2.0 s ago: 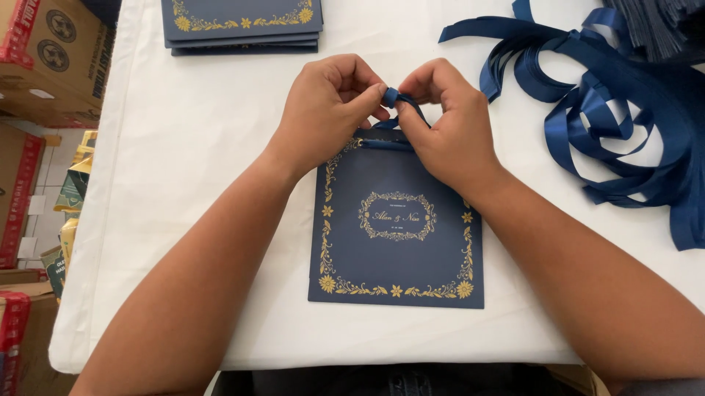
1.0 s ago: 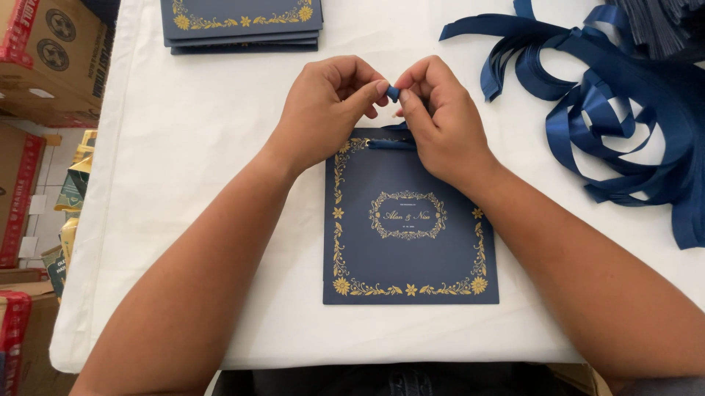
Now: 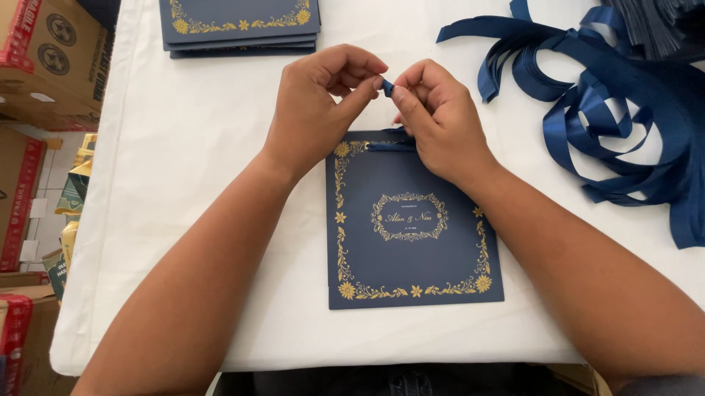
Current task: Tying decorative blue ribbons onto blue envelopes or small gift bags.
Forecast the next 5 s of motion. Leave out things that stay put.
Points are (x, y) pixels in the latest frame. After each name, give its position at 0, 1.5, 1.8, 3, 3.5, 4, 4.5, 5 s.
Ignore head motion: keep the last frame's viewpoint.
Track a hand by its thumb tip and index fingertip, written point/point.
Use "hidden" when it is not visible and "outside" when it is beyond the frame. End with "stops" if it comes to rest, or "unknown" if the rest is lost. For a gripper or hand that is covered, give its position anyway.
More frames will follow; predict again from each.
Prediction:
blue satin ribbon: (388, 89) (390, 93) (388, 92) (386, 98) (392, 95) (388, 106) stops
left hand: (376, 82)/(385, 75) (373, 82)/(382, 83) (373, 83)/(382, 84) (379, 102)/(380, 95) (380, 93)/(380, 99) (391, 112)/(386, 106) (380, 109)/(379, 105) (378, 104)/(388, 102)
right hand: (395, 88)/(396, 97) (397, 97)/(397, 91) (396, 94)/(398, 93) (396, 92)/(394, 102) (404, 93)/(402, 104) (392, 102)/(392, 110) stops

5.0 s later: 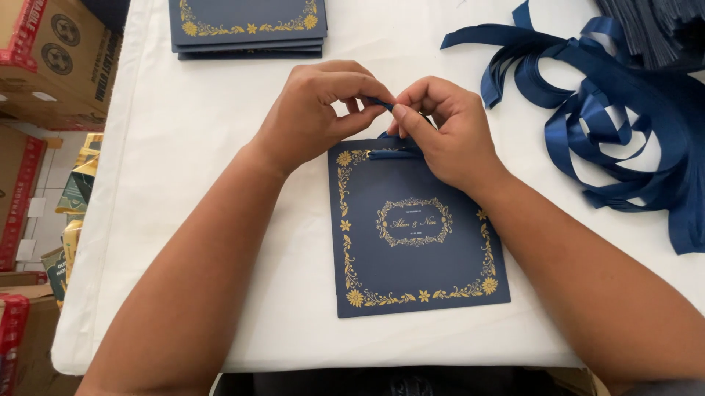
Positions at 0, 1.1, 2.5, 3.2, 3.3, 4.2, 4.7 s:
navy gift bag with gold floral border: (418, 224) (437, 231) (495, 205) (432, 168) (409, 205) (412, 201) (413, 197)
blue satin ribbon: (389, 107) (438, 107) (500, 257) hidden hidden hidden hidden
left hand: (382, 109)/(391, 106) (371, 159)/(371, 151) (426, 243)/(402, 209) (251, 20)/outside (277, 38)/outside (432, 194)/(436, 131) (439, 192)/(443, 99)
right hand: (396, 108)/(397, 115) (450, 58)/(444, 62) (576, 301)/(595, 208) (508, 238)/(457, 183) (402, 349)/(401, 213) (673, 85)/(674, 102) outside

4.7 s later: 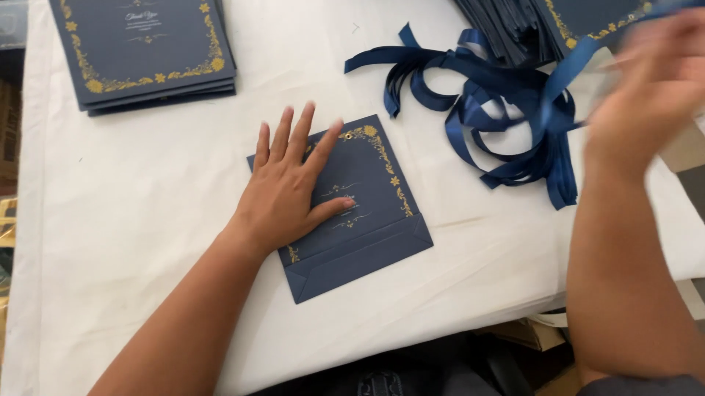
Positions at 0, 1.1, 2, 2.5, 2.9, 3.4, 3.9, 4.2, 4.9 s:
blue satin ribbon: (567, 72) (435, 162) (427, 150) (429, 159) (430, 160) (432, 166) stops
left hand: (355, 200)/(340, 123) (326, 183)/(319, 188) (308, 144)/(314, 156) (324, 164)/(323, 158) (321, 164)/(319, 159) (322, 166)/(323, 159) (324, 171)/(326, 163) (325, 172)/(329, 167) (315, 171)/(323, 160)
right hand: (681, 31)/(636, 55) (518, 98)/(522, 54) (338, 160)/(336, 155) (326, 167)/(330, 156) (333, 169)/(334, 168) (334, 168)/(334, 173) (335, 168)/(334, 173) (340, 169)/(338, 171) (334, 166)/(335, 169)

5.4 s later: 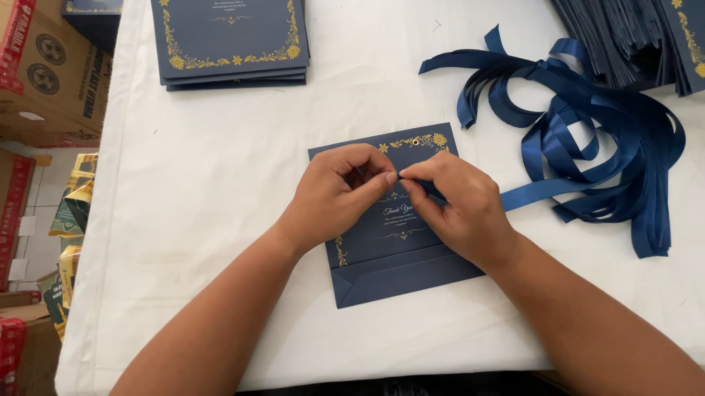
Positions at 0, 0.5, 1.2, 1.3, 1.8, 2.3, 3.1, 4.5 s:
navy gift bag with gold floral border: (397, 216) (397, 216) (391, 264) (391, 266) (387, 271) (390, 273) (381, 268) (380, 266)
blue satin ribbon: (522, 196) (530, 185) (529, 199) (531, 203) (524, 204) (524, 203) (503, 194) (334, 135)
left hand: (391, 176)/(395, 181) (393, 156)/(390, 127) (391, 188)/(389, 177) (390, 194)/(387, 187) (375, 196)/(384, 192) (374, 189)/(389, 195) (335, 131)/(335, 117) (280, 88)/(243, 24)
right hand: (406, 176)/(402, 175) (417, 171)/(417, 170) (409, 171)/(412, 176) (408, 175)/(412, 179) (401, 185)/(414, 192) (406, 190)/(414, 194) (391, 204)/(397, 182) (409, 189)/(388, 163)

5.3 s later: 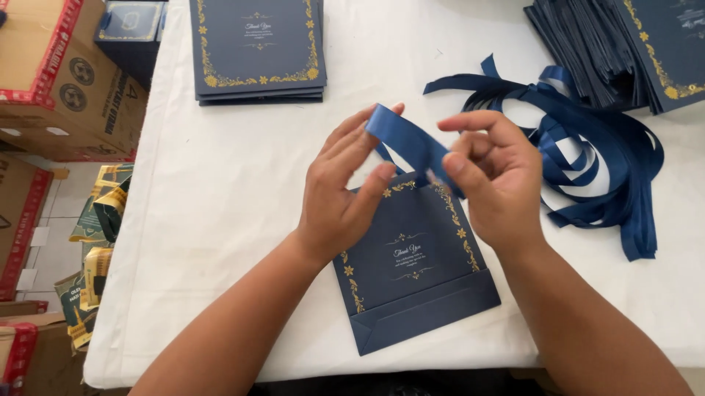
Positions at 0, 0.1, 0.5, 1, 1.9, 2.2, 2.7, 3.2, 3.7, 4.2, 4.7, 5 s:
blue satin ribbon: (410, 141) (407, 140) (415, 147) (434, 150) (426, 168) (430, 166) (436, 179) (435, 182) (433, 185) (435, 178) (435, 178) (430, 182)
left hand: (387, 159)/(401, 126) (358, 135)/(371, 101) (376, 144)/(384, 104) (430, 192)/(433, 135) (399, 158)/(393, 123) (409, 164)/(404, 137) (403, 167)/(405, 155) (402, 169)/(404, 161) (398, 174)/(406, 167) (396, 175)/(404, 164) (402, 172)/(404, 174) (398, 171)/(403, 174)
right hand: (449, 150)/(444, 129) (453, 142)/(449, 136) (474, 145)/(461, 125) (439, 155)/(445, 112) (413, 167)/(414, 154) (424, 157)/(420, 156) (417, 164)/(417, 168) (412, 168)/(411, 167) (416, 171)/(413, 171) (414, 163)/(411, 168) (413, 166)/(412, 167) (405, 171)/(403, 169)

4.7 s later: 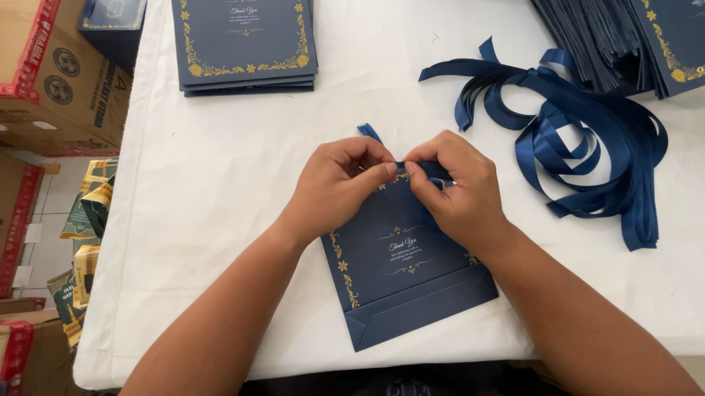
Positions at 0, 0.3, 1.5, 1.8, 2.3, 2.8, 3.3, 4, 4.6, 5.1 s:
navy gift bag with gold floral border: (407, 252) (407, 252) (408, 257) (412, 260) (414, 249) (410, 251) (414, 266) stops
blue satin ribbon: (430, 172) (424, 176) (404, 176) (403, 193) (452, 179) (442, 186) (394, 219) (405, 228) (388, 211) (380, 208)
left hand: (395, 166)/(397, 168) (390, 165)/(396, 167) (368, 186)/(364, 187) (372, 187)/(368, 189) (367, 180)/(368, 187) (357, 207)/(364, 197) (314, 122)/(305, 101) (345, 163)/(332, 172) (345, 149)/(326, 160) (335, 161)/(327, 169)
right hand: (407, 159)/(406, 161) (398, 165)/(396, 162) (387, 192)/(391, 195) (385, 192)/(391, 195) (384, 193)/(391, 196) (371, 210)/(380, 210) (409, 169)/(400, 146) (415, 157)/(420, 160) (417, 164)/(437, 167) (418, 210)/(408, 207)

